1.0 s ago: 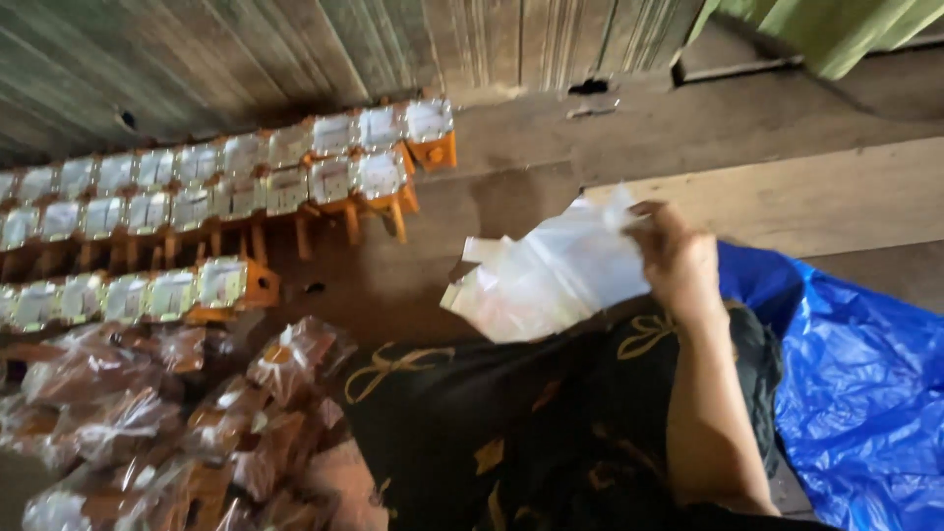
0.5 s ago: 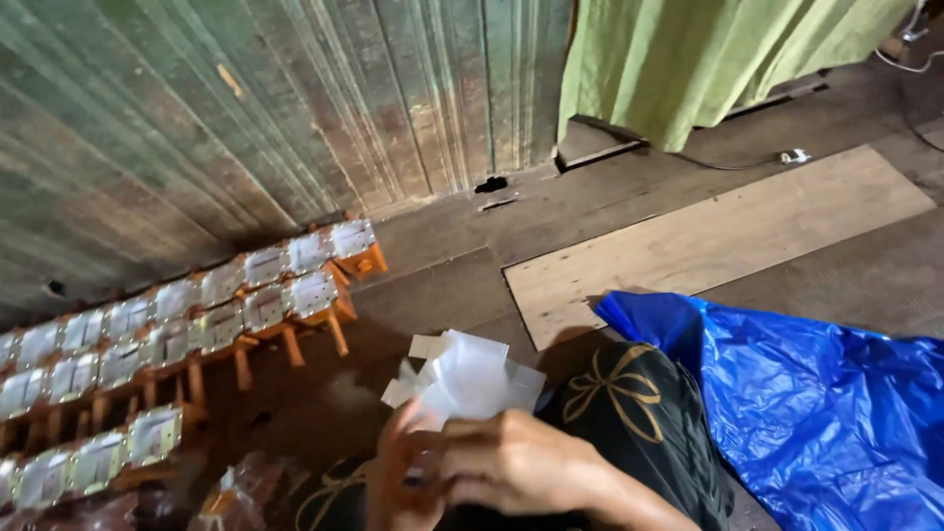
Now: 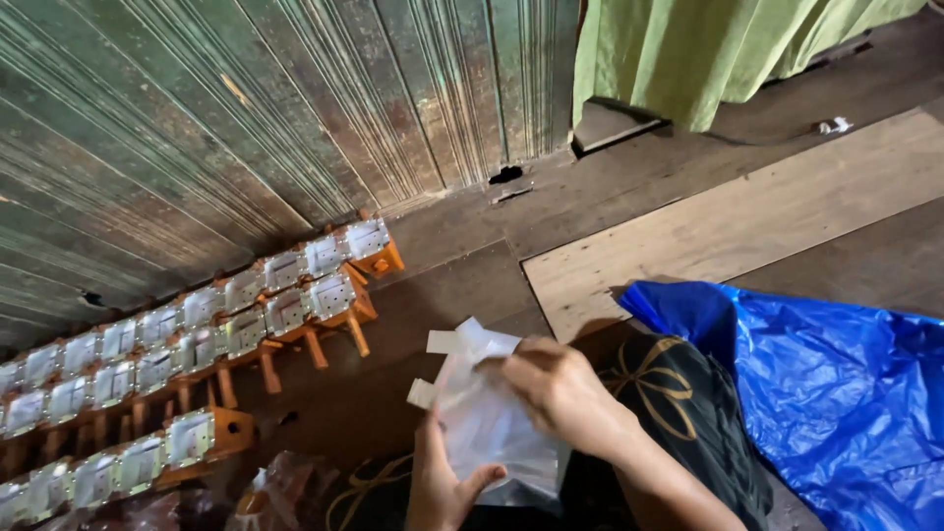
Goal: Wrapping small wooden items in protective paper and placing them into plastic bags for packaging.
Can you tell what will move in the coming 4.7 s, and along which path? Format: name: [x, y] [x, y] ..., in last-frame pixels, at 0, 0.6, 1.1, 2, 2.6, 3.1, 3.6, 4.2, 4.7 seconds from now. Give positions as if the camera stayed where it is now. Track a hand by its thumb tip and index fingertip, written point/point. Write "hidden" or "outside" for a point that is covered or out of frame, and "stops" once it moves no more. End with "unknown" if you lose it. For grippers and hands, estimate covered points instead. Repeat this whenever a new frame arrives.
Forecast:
translucent plastic bag: [487, 420] [493, 401] [557, 385] [495, 381] [491, 361] [438, 387] [355, 415] [328, 416] [426, 414]
folded translucent plastic bag: hidden hidden [494, 468] [505, 482] [505, 482] [505, 482] [505, 482] [504, 382] [529, 351]
left hand: [499, 469]/[444, 403] [510, 462]/[513, 464] [502, 484]/[472, 427] [429, 438]/[449, 390] [444, 394]/[448, 383] [451, 389]/[440, 402] [312, 426]/[300, 425] [347, 395]/[347, 383] [364, 449]/[352, 436]
right hand: [508, 390]/[486, 384] [508, 372]/[500, 377] [606, 341]/[609, 339] [560, 331]/[560, 327] [553, 289]/[556, 288] [454, 410]/[456, 390] [457, 385]/[461, 354] [453, 404]/[465, 339] [496, 403]/[471, 399]

